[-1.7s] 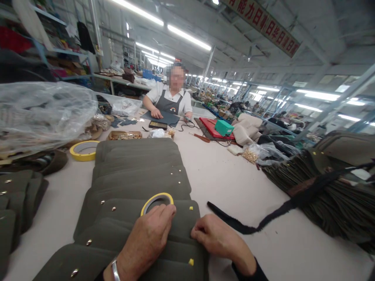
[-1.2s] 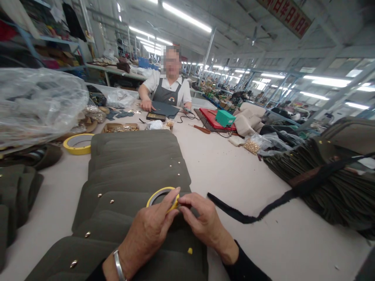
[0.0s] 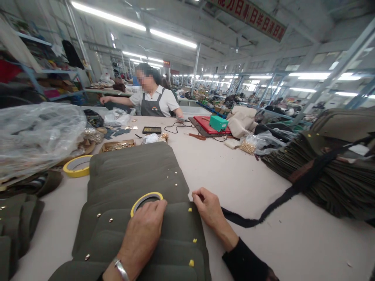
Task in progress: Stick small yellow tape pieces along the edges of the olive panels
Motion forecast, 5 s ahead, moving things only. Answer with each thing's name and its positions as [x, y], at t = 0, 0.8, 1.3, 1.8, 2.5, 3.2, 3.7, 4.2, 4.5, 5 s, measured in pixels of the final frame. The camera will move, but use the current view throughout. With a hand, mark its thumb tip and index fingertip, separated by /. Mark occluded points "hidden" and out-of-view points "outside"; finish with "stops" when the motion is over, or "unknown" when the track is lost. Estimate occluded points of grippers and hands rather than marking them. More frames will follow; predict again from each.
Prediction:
narrow yellow tape roll: [147, 207] [152, 206] [153, 206] [153, 207] [152, 205] [158, 207] [153, 208] [149, 204] stops
small yellow tape piece: [193, 196] [184, 208] [179, 210] [171, 220] stops
left hand: [160, 210]/[165, 211] [168, 210]/[169, 213] [169, 214]/[170, 217] [169, 214]/[169, 216] [168, 212]/[170, 213] [171, 214]/[173, 194] [168, 210]/[168, 213] [162, 213]/[165, 215] stops
right hand: [195, 194]/[192, 199] [189, 206]/[186, 208] [187, 210]/[183, 214] [191, 205]/[189, 205] [188, 213]/[189, 221] [176, 211]/[170, 214] [175, 209]/[172, 212] [179, 195]/[180, 196] [179, 197]/[178, 199] [182, 195]/[180, 195]

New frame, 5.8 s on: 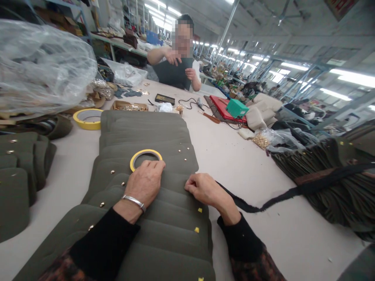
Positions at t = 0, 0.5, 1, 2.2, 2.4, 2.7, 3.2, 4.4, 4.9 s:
narrow yellow tape roll: [146, 162] [156, 167] [170, 174] [163, 171] [164, 172] [164, 173] [164, 173] [168, 170] [166, 169]
left hand: [160, 170]/[164, 170] [170, 177]/[170, 178] [183, 182]/[187, 164] [178, 182]/[177, 184] [177, 184]/[178, 186] [178, 185]/[177, 187] [178, 184]/[178, 186] [178, 176]/[181, 159] [175, 178]/[180, 178]
right hand: [191, 187]/[190, 194] [197, 183]/[192, 184] [189, 182]/[184, 178] [196, 175]/[195, 170] [193, 181]/[192, 173] [193, 184]/[189, 179] [193, 182]/[194, 176] [187, 177]/[181, 172] [187, 176]/[182, 180]

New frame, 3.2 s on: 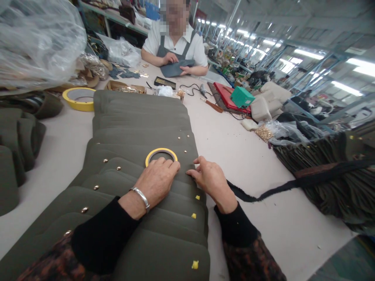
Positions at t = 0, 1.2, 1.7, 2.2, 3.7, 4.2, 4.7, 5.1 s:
narrow yellow tape roll: [161, 160] [165, 156] [163, 156] [158, 155] [154, 159] [152, 154] [158, 153] [158, 155]
left hand: [176, 172]/[176, 173] [176, 163]/[180, 146] [172, 165]/[178, 166] [170, 163]/[175, 168] [163, 167]/[168, 170] [166, 162]/[170, 167] [173, 159]/[177, 142] [171, 160]/[174, 158]
right hand: [191, 170]/[193, 164] [185, 164]/[179, 159] [186, 163]/[180, 167] [179, 161]/[176, 166] [186, 155]/[183, 159] [185, 167]/[185, 172] [178, 159]/[172, 154] [181, 159]/[176, 162]

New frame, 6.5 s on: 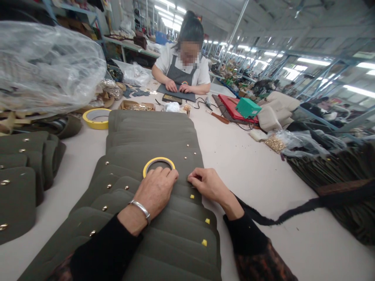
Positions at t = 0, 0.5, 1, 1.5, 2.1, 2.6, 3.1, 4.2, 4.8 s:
small yellow tape piece: hidden hidden hidden hidden hidden [192, 164] [185, 166] hidden [186, 173]
left hand: [174, 179]/[174, 181] [175, 179]/[175, 181] [174, 178]/[175, 181] [180, 179]/[186, 161] [178, 178]/[181, 178] [179, 178]/[179, 180] [175, 181]/[176, 184] [172, 176]/[176, 179] [176, 178]/[176, 180]
right hand: [191, 178]/[189, 182] [195, 172]/[193, 168] [190, 175]/[189, 178] [191, 174]/[184, 170] [188, 177]/[183, 180] [193, 164]/[191, 167] [188, 165]/[186, 167] [188, 170]/[184, 173] [201, 170]/[196, 169]

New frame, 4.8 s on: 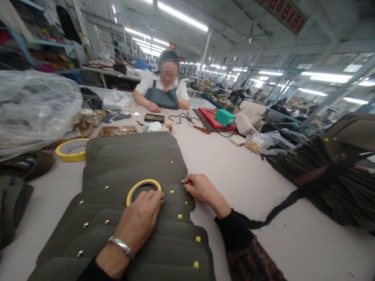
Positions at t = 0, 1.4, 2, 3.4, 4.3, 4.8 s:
small yellow tape piece: hidden hidden [183, 182] [185, 196] hidden hidden
left hand: [161, 200]/[162, 202] [156, 196]/[162, 199] [164, 201]/[167, 202] [162, 203]/[163, 206] [164, 198]/[167, 179] unknown
right hand: [188, 185]/[183, 185] [170, 195]/[164, 199] [181, 184]/[183, 187] [189, 197]/[187, 199] [176, 193]/[170, 191] unknown

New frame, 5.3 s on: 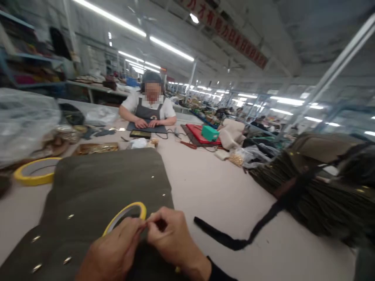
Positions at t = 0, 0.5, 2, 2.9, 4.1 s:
narrow yellow tape roll: [113, 224] [111, 223] [111, 224] [105, 226] hidden
right hand: [145, 227]/[141, 229] [166, 197]/[166, 199] [163, 196]/[164, 204] [162, 192]/[161, 187] [92, 236]/[107, 234]

